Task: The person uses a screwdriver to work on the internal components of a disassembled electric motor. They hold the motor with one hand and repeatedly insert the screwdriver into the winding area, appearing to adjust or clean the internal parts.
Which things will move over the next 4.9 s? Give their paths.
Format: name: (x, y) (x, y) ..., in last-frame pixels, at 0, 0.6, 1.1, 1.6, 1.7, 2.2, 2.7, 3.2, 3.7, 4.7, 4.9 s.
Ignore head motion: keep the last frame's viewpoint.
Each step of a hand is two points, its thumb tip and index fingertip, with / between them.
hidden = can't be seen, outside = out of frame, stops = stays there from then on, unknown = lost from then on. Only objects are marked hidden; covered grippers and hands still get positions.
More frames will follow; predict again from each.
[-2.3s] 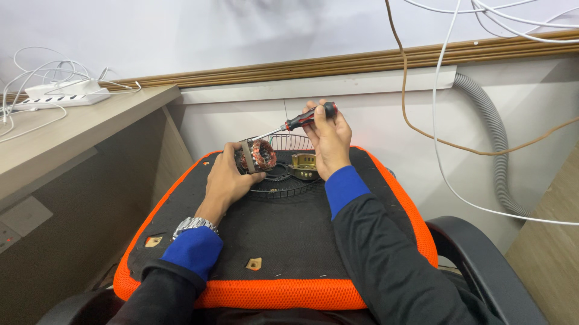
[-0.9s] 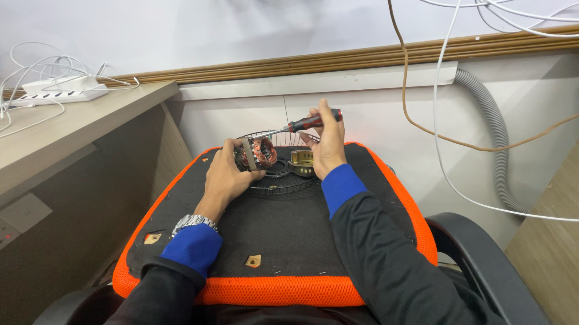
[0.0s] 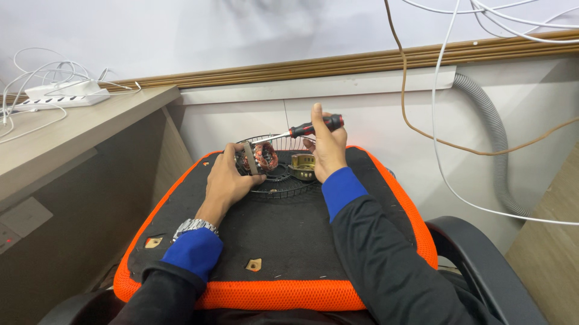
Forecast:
right hand: (318, 107)/(317, 117) (316, 113)/(324, 114) (324, 106)/(318, 111) (326, 106)/(315, 111) (341, 106)/(320, 110) (326, 103)/(316, 104) (314, 110)/(313, 110) (317, 110)/(331, 108) (318, 113)/(333, 109) (321, 105)/(324, 109) (336, 107)/(331, 102)

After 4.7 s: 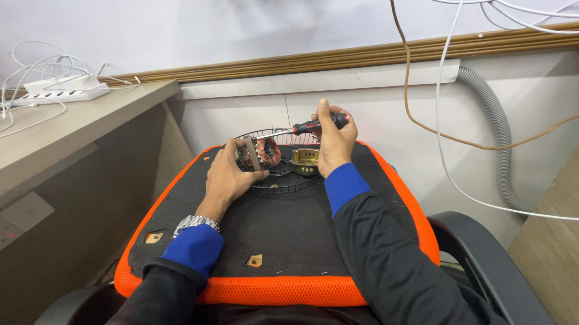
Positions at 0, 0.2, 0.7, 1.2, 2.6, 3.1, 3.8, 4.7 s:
red and black screwdriver: (302, 128) (301, 124) (303, 129) (302, 128) (298, 116) stops
right hand: (322, 100)/(326, 105) (338, 103)/(332, 98) (332, 109)/(330, 106) (326, 103)/(325, 110) (324, 102)/(318, 98) (328, 102)/(320, 94) (321, 103)/(324, 108) (333, 100)/(321, 99)

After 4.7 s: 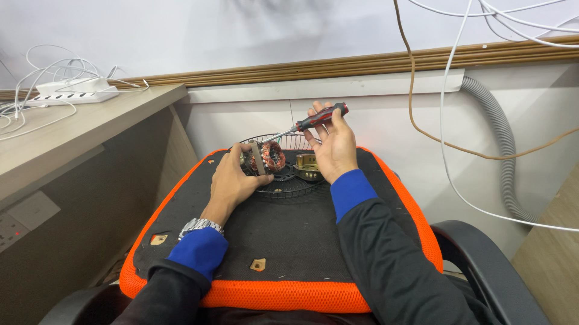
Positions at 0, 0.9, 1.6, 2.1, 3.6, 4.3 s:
right hand: (338, 106)/(326, 105) (325, 111)/(327, 118) (339, 107)/(325, 112) (333, 106)/(324, 107) (332, 107)/(325, 103) (335, 108)/(323, 99)

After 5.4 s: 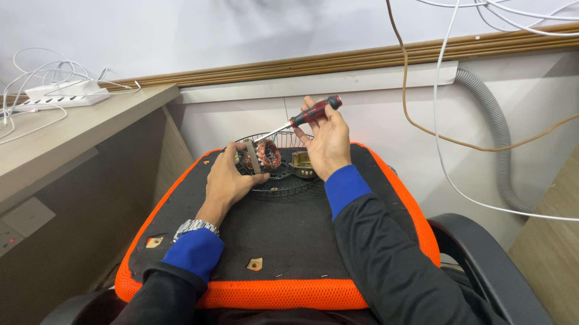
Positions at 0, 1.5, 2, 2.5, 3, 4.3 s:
right hand: (329, 102)/(315, 100) (320, 109)/(325, 112) (318, 106)/(325, 114) (321, 106)/(319, 110) (325, 107)/(322, 110) (321, 106)/(325, 113)

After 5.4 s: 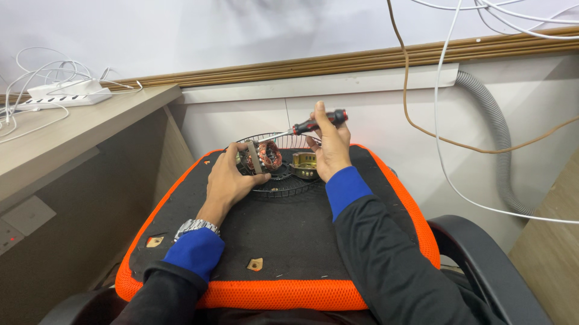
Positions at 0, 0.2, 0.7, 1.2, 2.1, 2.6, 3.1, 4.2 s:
right hand: (320, 106)/(320, 112) (334, 102)/(324, 103) (331, 105)/(325, 107) (321, 107)/(325, 111) (325, 103)/(323, 107) (325, 105)/(320, 101) (331, 106)/(319, 102) (325, 103)/(325, 111)

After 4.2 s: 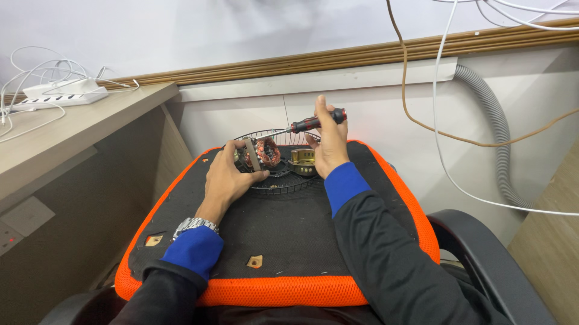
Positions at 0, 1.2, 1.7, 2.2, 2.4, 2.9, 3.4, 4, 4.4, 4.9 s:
red and black screwdriver: (300, 126) (301, 124) (302, 126) (299, 122) (301, 126) (299, 125) (302, 129) (306, 120) (311, 121) (311, 124)
left hand: (267, 176)/(243, 146) (267, 176)/(242, 146) (267, 176)/(243, 147) (266, 176)/(242, 147) (267, 176)/(242, 146) (266, 176)/(241, 147) (267, 176)/(242, 147) (267, 171)/(243, 143) (259, 154)/(256, 145) (268, 163)/(256, 145)

